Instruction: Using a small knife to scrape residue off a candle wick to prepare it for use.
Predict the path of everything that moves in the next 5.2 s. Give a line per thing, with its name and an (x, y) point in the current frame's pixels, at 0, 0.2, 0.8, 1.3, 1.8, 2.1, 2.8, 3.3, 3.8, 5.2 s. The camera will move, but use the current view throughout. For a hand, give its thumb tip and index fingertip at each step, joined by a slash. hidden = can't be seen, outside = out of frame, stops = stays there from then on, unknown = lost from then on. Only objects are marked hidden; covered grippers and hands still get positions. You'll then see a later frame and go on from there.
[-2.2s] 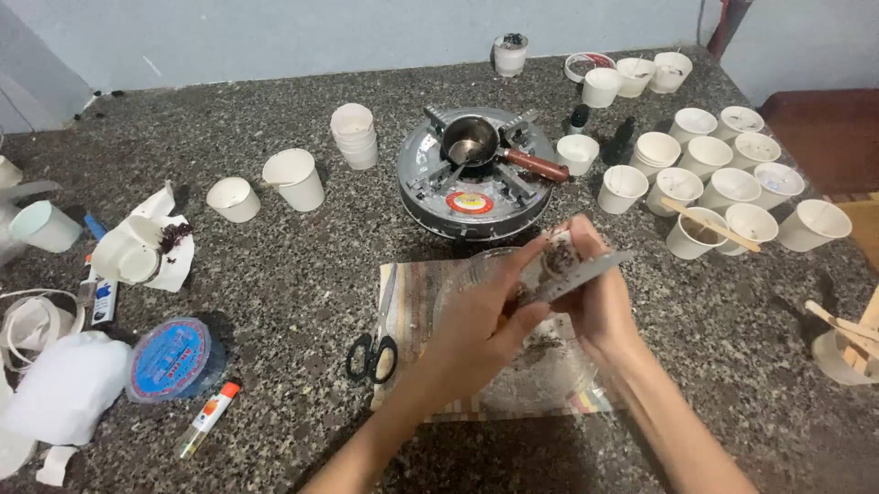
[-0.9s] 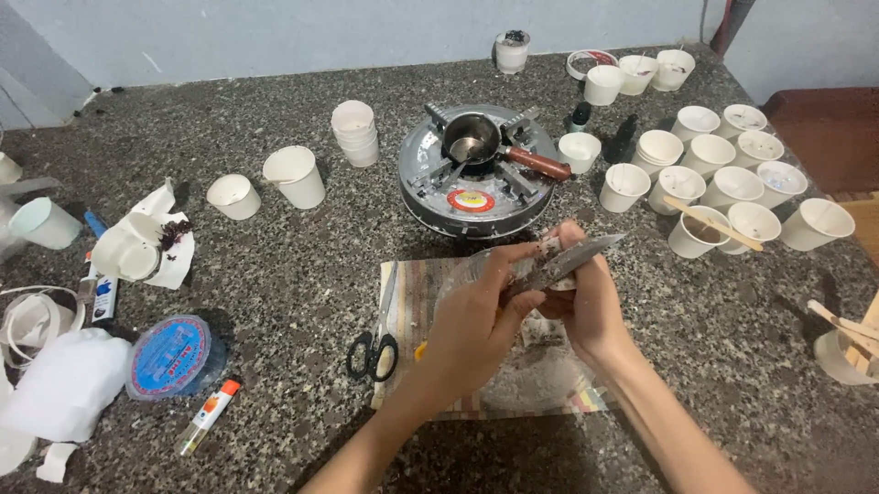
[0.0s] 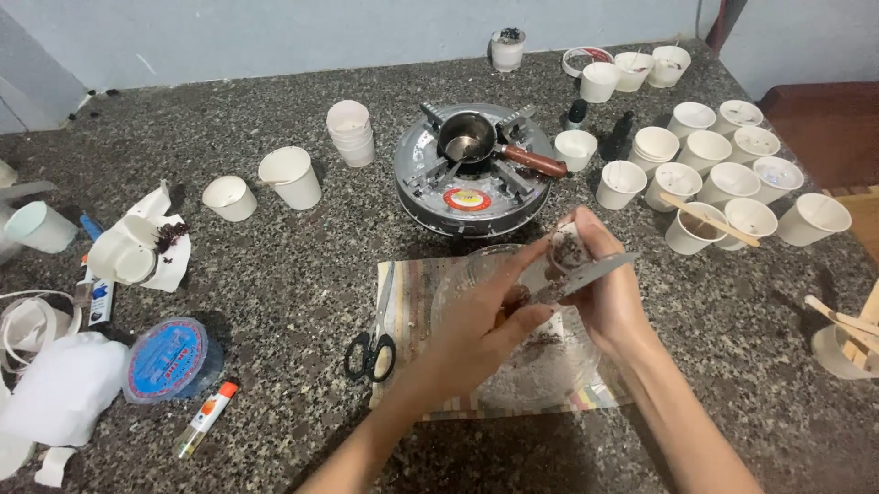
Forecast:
small knife with yellow handle: (554, 290) (553, 290) (546, 283) (544, 280) (529, 269) (536, 263) (533, 266) (531, 265) (534, 269) (539, 269)
small white candle with dark specks: (569, 251) (572, 252) (560, 252) (555, 255) (562, 254) (569, 238) (555, 237) stops
left hand: (543, 306)/(544, 244) (543, 306)/(544, 242) (542, 297)/(541, 248) (535, 291)/(534, 255) (528, 282)/(540, 254) (522, 280)/(534, 237) (527, 283)/(526, 226) (528, 276)/(534, 229) (524, 287)/(528, 241) (528, 290)/(534, 241)
right hand: (582, 216)/(558, 236) (584, 215)/(560, 233) (570, 218)/(549, 242) (564, 226)/(544, 250) (565, 229)/(549, 247) (598, 210)/(562, 227) (570, 222)/(534, 227) (560, 232)/(534, 236) (572, 234)/(541, 236) (576, 223)/(542, 233)

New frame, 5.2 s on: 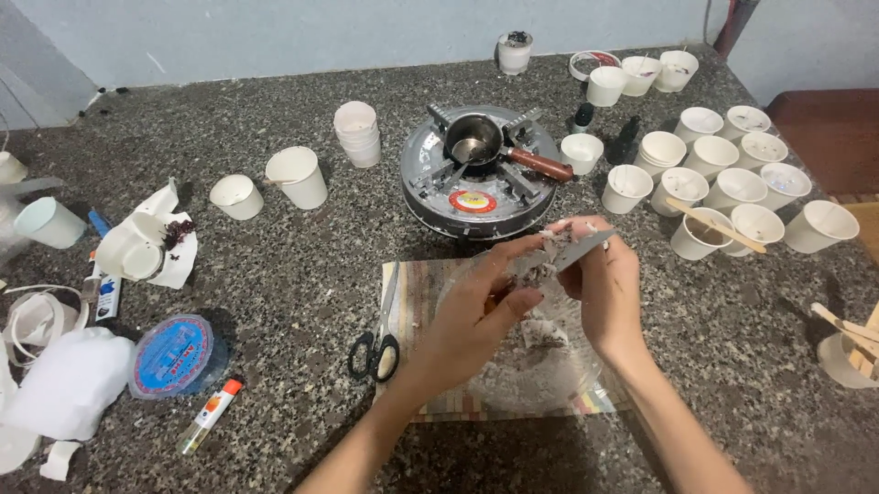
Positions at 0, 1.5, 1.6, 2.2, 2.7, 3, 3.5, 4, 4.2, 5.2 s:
small white candle with dark specks: (559, 246) (558, 249) (558, 249) (562, 247) (557, 252) (554, 256) (566, 252) (562, 257) (557, 264) (567, 265)
right hand: (581, 225)/(547, 235) (581, 235)/(548, 235) (578, 242)/(547, 236) (584, 234)/(551, 236) (578, 239)/(547, 238) (570, 249)/(541, 244) (584, 229)/(577, 233) (577, 232)/(567, 237) (573, 249)/(562, 228) (612, 239)/(589, 240)

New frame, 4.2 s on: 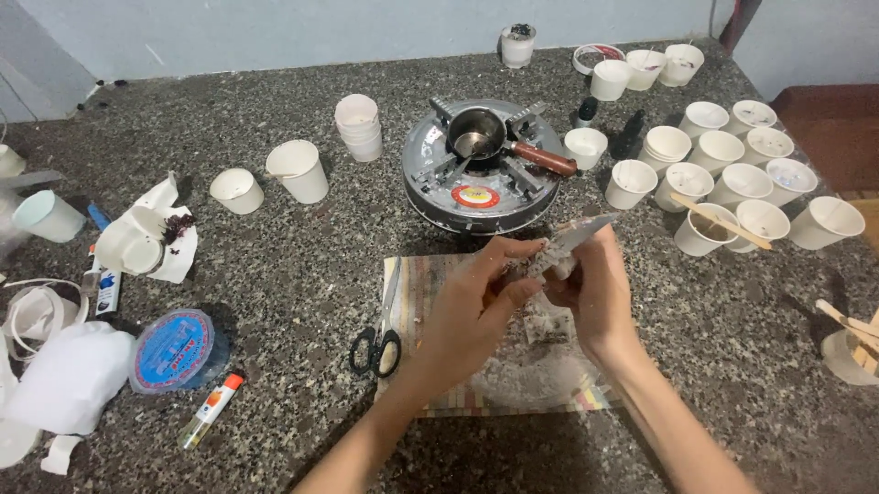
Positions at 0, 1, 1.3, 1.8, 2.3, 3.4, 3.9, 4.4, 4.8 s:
small knife with yellow handle: (543, 259) (547, 264) (543, 258) (554, 270) (551, 265) (555, 266) (552, 263) (560, 271) (561, 268)
small white candle with dark specks: (560, 261) (571, 261) (561, 268) (576, 248) (569, 256) (574, 251) (578, 259) (581, 251) (576, 257)
left hand: (537, 279)/(542, 248) (536, 285)/(546, 247) (534, 279)/(540, 255) (546, 293)/(553, 246) (537, 280)/(543, 253) (542, 287)/(551, 250) (544, 288)/(546, 240) (546, 294)/(554, 244) (547, 295)/(551, 258)
right hand: (576, 245)/(565, 223) (617, 235)/(593, 236) (605, 234)/(583, 237) (613, 219)/(583, 220) (593, 227)/(574, 235) (596, 238)/(585, 234) (601, 227)/(589, 226) (614, 217)/(595, 233) (605, 225)/(590, 233)

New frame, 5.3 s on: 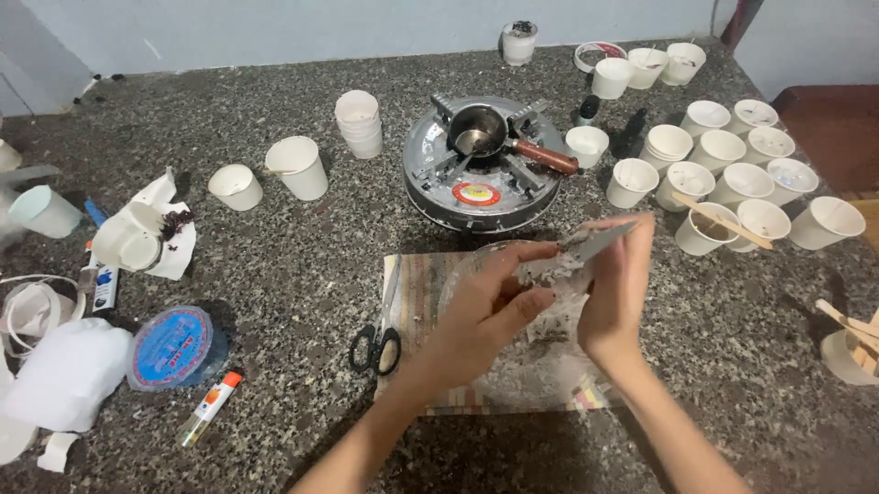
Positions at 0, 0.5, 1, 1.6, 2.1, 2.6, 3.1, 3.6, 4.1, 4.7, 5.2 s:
small knife with yellow handle: (559, 263) (556, 260) (559, 266) (546, 256) (547, 255) (553, 258) (556, 262) (542, 249) (564, 271) (559, 261) (563, 273)
small white candle with dark specks: (580, 258) (577, 265) (591, 251) (582, 253) (578, 236) (583, 233) (573, 239) (558, 265) (574, 241) (564, 247) (575, 243)
left hand: (548, 291)/(560, 254) (544, 286)/(555, 254) (546, 294)/(557, 247) (536, 279)/(548, 249) (537, 281)/(548, 233) (541, 282)/(551, 230) (545, 288)/(550, 235) (531, 272)/(540, 244) (556, 295)/(552, 228) (542, 287)/(542, 242) (551, 296)/(549, 234)
right hand: (623, 230)/(600, 222) (607, 223)/(585, 237) (626, 241)/(624, 235) (586, 262)/(593, 238) (587, 245)/(584, 220) (618, 218)/(588, 220) (595, 228)/(572, 239) (580, 239)/(559, 232) (594, 222)/(562, 236) (595, 216)/(559, 240) (602, 229)/(581, 234)

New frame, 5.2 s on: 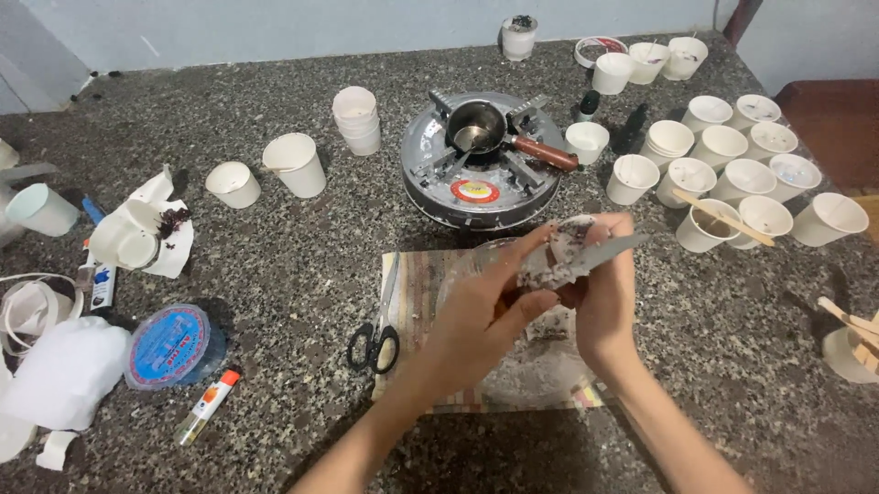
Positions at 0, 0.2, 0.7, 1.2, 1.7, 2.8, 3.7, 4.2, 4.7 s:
small knife with yellow handle: (562, 272) (564, 270) (550, 257) (566, 271) (541, 279) (533, 245) (531, 243) (537, 246) (526, 241)
small white candle with dark specks: (574, 240) (579, 240) (565, 268) (579, 223) (585, 224) (553, 219) (542, 226) stops
left hand: (549, 295)/(548, 232) (548, 287)/(550, 228) (542, 284)/(544, 252) (552, 295)/(550, 241) (543, 308)/(537, 263) (537, 284)/(534, 224) (525, 270)/(530, 219) (527, 275)/(530, 223) (521, 269)/(525, 227)
right hand: (601, 226)/(581, 232) (602, 205)/(591, 251) (612, 228)/(576, 244) (606, 211)/(597, 217) (609, 207)/(606, 216) (567, 232)/(553, 222) (546, 250)/(545, 247) (542, 253)/(551, 251) (531, 259)/(545, 257)

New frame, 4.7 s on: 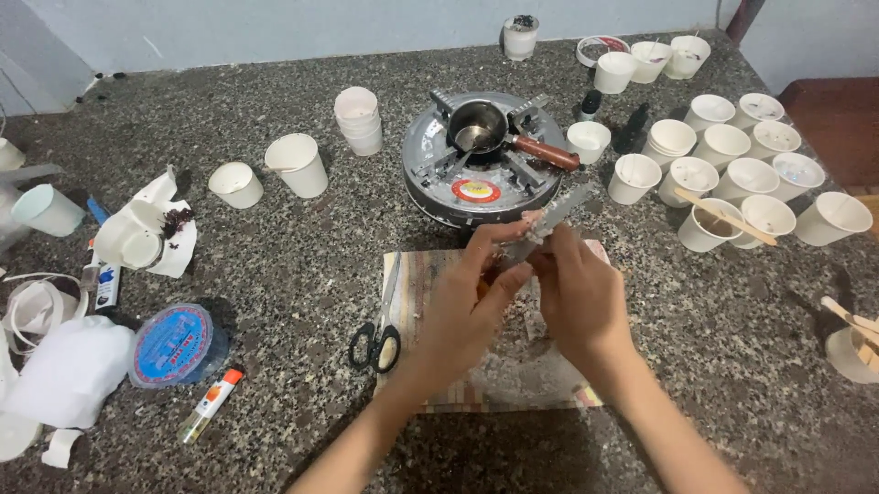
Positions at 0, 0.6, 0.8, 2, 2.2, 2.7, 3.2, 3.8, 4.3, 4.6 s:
small knife with yellow handle: (529, 240) (541, 247) (535, 244) (540, 244) (531, 239) (543, 245) (539, 244) (533, 240) (546, 246) (531, 236)
right hand: (534, 258)/(548, 256) (552, 253)/(557, 251) (542, 258)/(554, 257) (546, 254)/(557, 254) (537, 258)/(545, 257) (544, 249)/(551, 231) (545, 254)/(555, 250) (540, 256)/(549, 257) (544, 247)/(553, 233) (533, 253)/(544, 244)

